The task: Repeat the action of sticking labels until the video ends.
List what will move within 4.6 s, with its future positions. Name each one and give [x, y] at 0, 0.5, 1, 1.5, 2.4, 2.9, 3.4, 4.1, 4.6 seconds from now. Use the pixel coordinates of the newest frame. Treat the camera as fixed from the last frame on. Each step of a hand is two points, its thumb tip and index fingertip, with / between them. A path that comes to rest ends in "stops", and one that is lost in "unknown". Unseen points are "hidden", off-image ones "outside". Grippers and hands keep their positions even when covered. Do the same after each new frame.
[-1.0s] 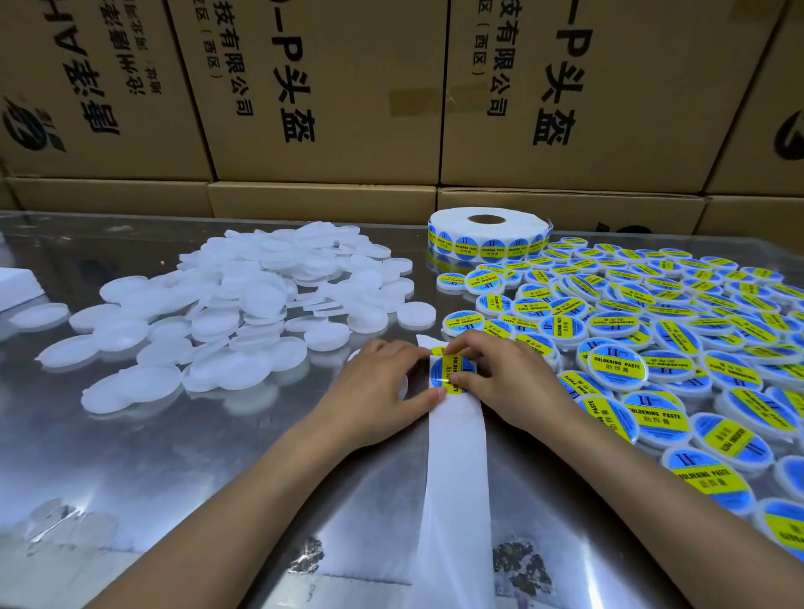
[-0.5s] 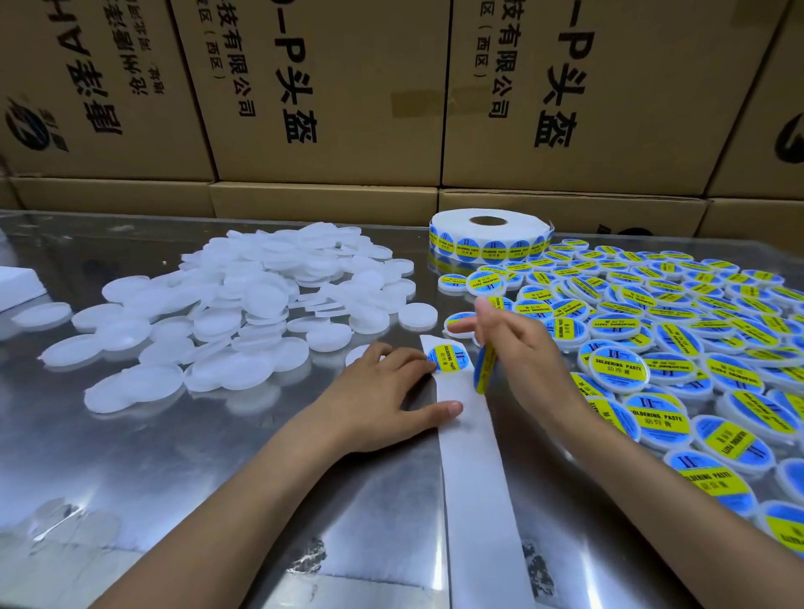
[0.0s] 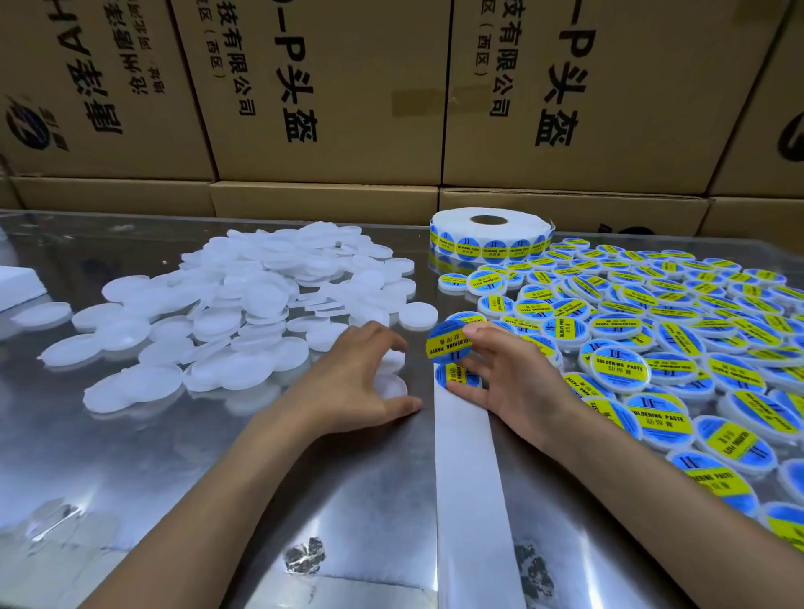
round blue and yellow label: [450, 339] [445, 346] [433, 354] [433, 360] [439, 347] [454, 356] [493, 325] [482, 339] [482, 339]
round blue and yellow label: [456, 374] [456, 374] [456, 374] [456, 374] [456, 374] [456, 374] [459, 394] [451, 388] [452, 384]
white plastic lid: [389, 385] [405, 371] [421, 358] [430, 360] [437, 349] [453, 357] [493, 328] [482, 340] [482, 340]
left hand: [421, 397]/[409, 349] [408, 359]/[385, 374] [406, 324]/[422, 343] [414, 326]/[433, 341] [433, 344]/[431, 346] [445, 340]/[457, 347] [465, 422]/[459, 398] [463, 420]/[440, 338] [458, 413]/[445, 356]
right hand: [458, 332]/[463, 331] [452, 333]/[454, 337] [445, 341]/[439, 348] [441, 342]/[439, 352] [415, 361]/[435, 321] [464, 314]/[445, 363] [488, 318]/[494, 321] [435, 385]/[438, 354] [436, 377]/[438, 357]

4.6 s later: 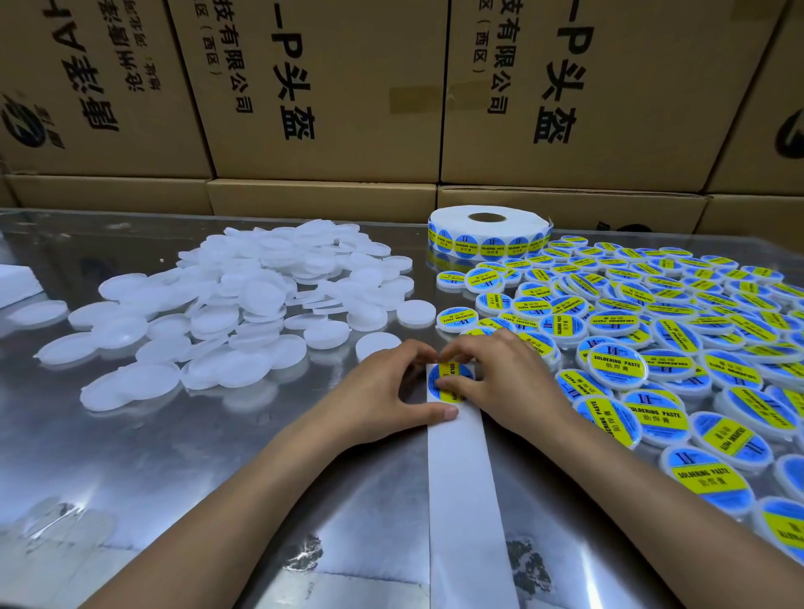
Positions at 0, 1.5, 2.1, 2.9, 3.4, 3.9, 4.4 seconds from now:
round blue and yellow label: [448, 380] [442, 341] [438, 349] [444, 356] [452, 361] [444, 356] [430, 373]
white plastic lid: [377, 347] [412, 349] [436, 350] [446, 356] [456, 361] [445, 356] [432, 370]
left hand: [455, 410]/[442, 353] [430, 372]/[416, 313] [457, 379]/[434, 297] [469, 384]/[440, 299] [485, 395]/[444, 294] [463, 383]/[439, 315] [444, 371]/[432, 345]
right hand: [433, 374]/[436, 354] [454, 327]/[452, 333] [452, 331]/[441, 338] [436, 339]/[454, 300] [448, 313]/[432, 361] [471, 308]/[454, 354] [462, 339]/[459, 357]

